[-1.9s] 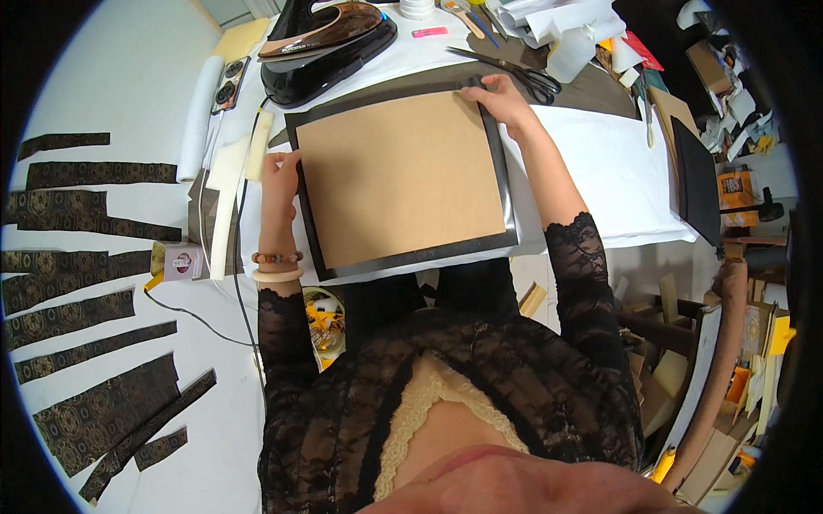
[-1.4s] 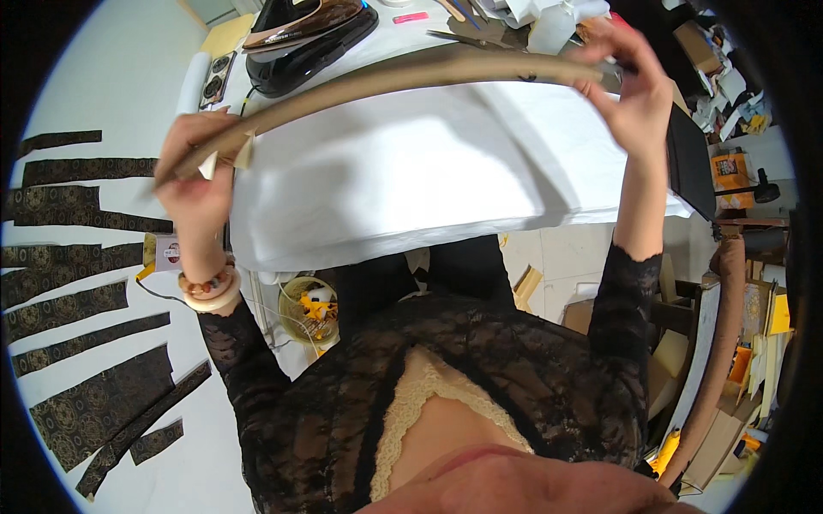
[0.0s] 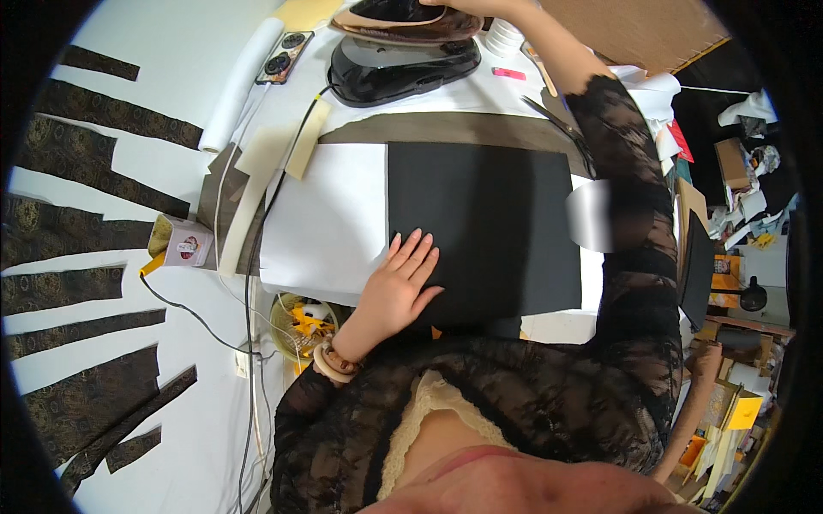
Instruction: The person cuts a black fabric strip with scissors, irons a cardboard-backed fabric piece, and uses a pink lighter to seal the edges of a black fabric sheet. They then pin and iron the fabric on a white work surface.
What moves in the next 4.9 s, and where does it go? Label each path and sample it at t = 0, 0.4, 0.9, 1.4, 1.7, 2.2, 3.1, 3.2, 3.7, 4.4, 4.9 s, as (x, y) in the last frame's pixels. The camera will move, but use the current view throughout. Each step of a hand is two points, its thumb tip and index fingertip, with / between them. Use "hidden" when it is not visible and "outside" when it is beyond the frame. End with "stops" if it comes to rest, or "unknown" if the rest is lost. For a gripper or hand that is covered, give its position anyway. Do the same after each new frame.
black and copper cordless iron: (406, 18) (507, 188) (463, 185) (441, 152) (442, 175) (449, 246) (490, 290) (494, 291) (425, 286) (561, 281) (558, 274)
left hand: (439, 289)/(436, 253) (428, 291)/(425, 272) (410, 296)/(411, 286) (406, 302)/(408, 293) (391, 298)/(394, 289) (349, 288)/(348, 276) (407, 235)/(417, 209) (399, 238)/(407, 214) (358, 234)/(355, 212) (459, 269)/(446, 226) (472, 271)/(456, 223)
right hand: (425, 1)/outside (497, 131)/(504, 107) (431, 137)/(435, 118) (406, 137)/(416, 102) (411, 166)/(422, 130) (419, 253)/(431, 221) (492, 305)/(493, 269) (499, 299)/(501, 263) (395, 235)/(415, 208) (568, 248)/(574, 218) (555, 290)/(581, 265)

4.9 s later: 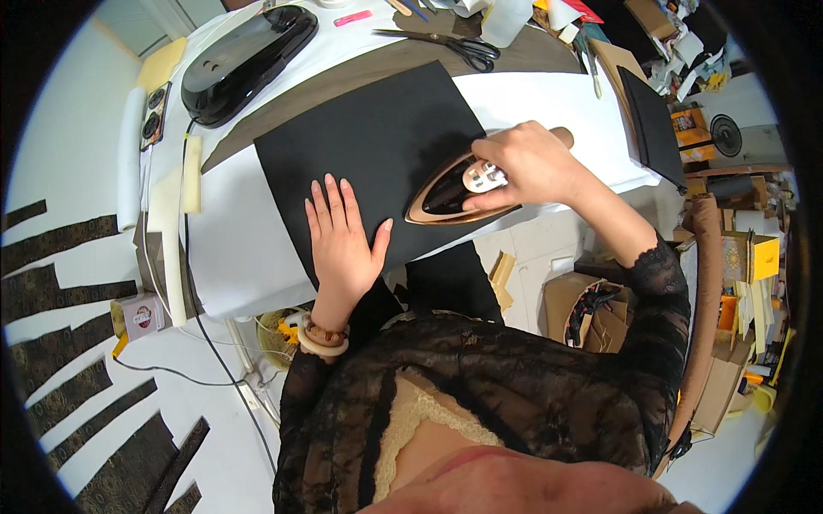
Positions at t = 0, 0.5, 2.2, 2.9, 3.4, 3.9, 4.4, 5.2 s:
black and copper cordless iron: (478, 184) (422, 78) (390, 95) (298, 110) (299, 130) (321, 217) (319, 203) (374, 258)
left hand: (385, 220)/(345, 181) (387, 223)/(346, 183) (390, 222)/(346, 182) (396, 246)/(380, 211) (393, 258)/(382, 235) (396, 275)/(380, 248) (394, 292)/(387, 277) (323, 216)/(322, 185)
right hand: (474, 201)/(496, 163) (403, 78)/(421, 45) (368, 97)/(385, 62) (259, 122)/(289, 74) (258, 143)/(283, 95) (293, 241)/(302, 192) (288, 220)/(302, 170) (359, 292)/(380, 256)

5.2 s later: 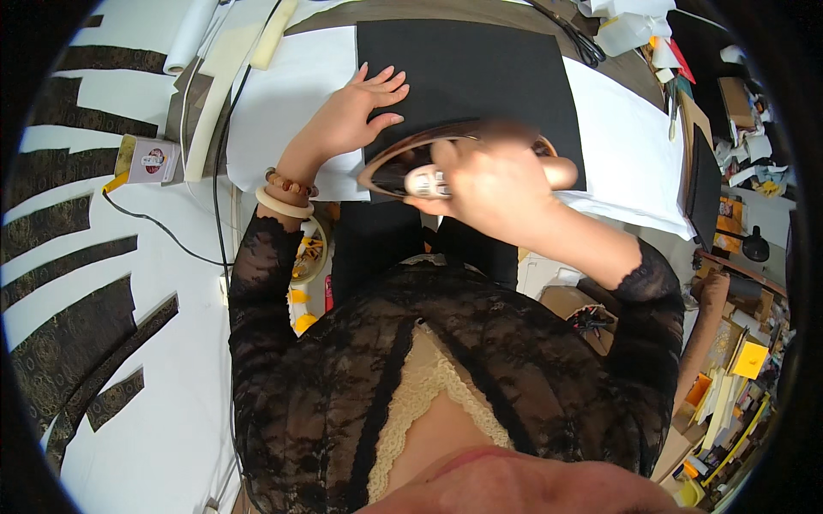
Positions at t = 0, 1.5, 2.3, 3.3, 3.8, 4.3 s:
cardboard-backed black fabric sheet: (465, 103) (465, 103) (456, 145) (457, 155) stops
black and copper cordless iron: (453, 167) (603, 193) (580, 232) (544, 240) (527, 238) (494, 239)
left hand: (398, 117)/(409, 89) (450, 128)/(478, 102) (502, 163)/(531, 142) unknown
right hand: (422, 197)/(459, 168) (621, 187)/(641, 192) (600, 230)/(620, 227) (540, 258)/(573, 246) (508, 269)/(539, 245) (472, 281)/(490, 252)

